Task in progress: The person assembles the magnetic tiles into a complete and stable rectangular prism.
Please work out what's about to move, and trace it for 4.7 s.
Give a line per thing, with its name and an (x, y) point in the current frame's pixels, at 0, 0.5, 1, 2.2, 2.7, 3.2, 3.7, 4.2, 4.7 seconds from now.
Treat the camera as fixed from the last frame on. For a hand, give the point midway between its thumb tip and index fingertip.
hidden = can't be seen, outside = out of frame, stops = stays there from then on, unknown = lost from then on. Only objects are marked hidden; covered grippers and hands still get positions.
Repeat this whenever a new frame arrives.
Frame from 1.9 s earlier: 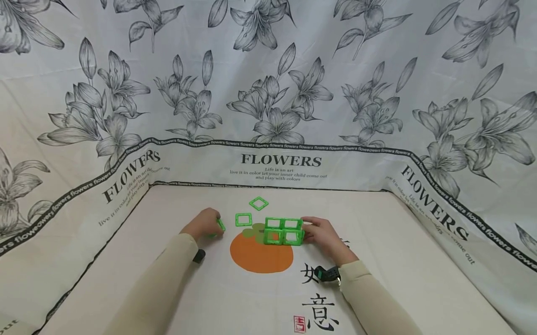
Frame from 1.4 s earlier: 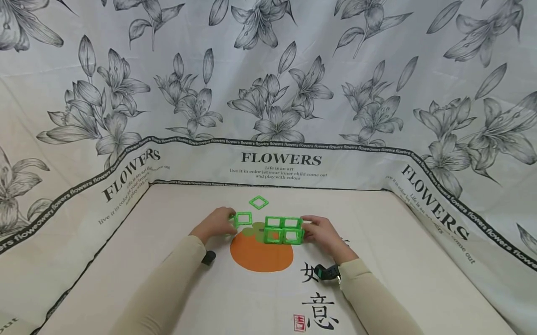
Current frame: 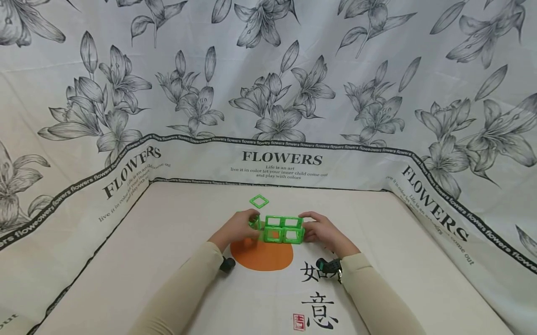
left hand: (268, 224) (269, 224) (272, 224) (275, 224) (270, 221) (263, 217) (258, 217) stops

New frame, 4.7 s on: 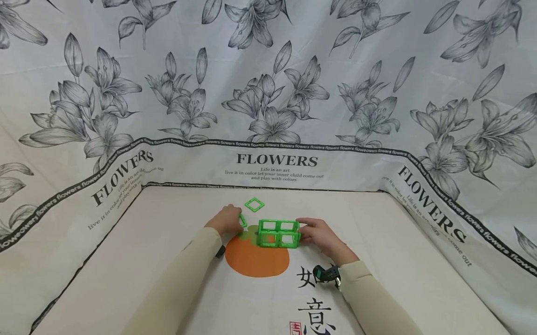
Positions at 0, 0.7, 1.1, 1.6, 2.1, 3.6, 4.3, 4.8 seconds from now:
green square magnetic tile: (242, 221) (242, 220) (242, 219) (245, 216) (251, 213) (273, 219) (282, 224) (287, 226)
left hand: (250, 223) (249, 224) (252, 222) (254, 217) (261, 215) (282, 220) (291, 224) (295, 226)

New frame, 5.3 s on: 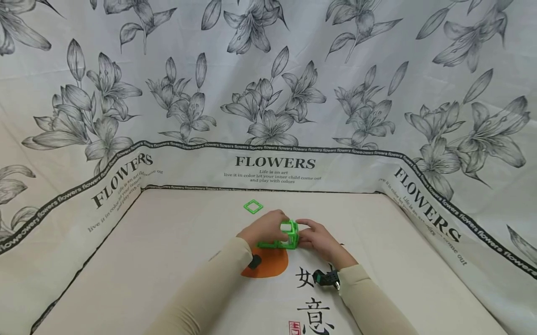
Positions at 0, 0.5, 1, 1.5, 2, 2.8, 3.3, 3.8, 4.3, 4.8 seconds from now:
left hand: (296, 229) (297, 230) (298, 230) (298, 230) (297, 227) (281, 214) (272, 209) (267, 206) stops

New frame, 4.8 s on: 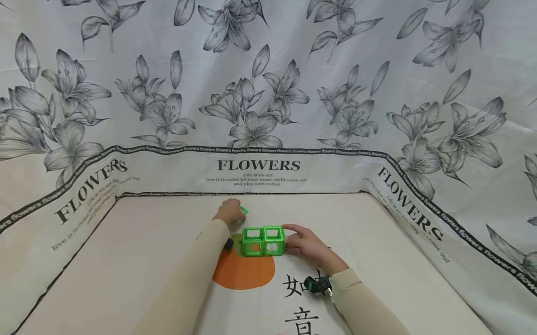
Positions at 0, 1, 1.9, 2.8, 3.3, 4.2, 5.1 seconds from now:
green square magnetic tile: (242, 211) (239, 211) (236, 215) (228, 219) (228, 221) (230, 223) (235, 224)
left hand: (250, 213) (246, 215) (242, 219) (236, 222) (238, 222) (240, 222) (246, 223)

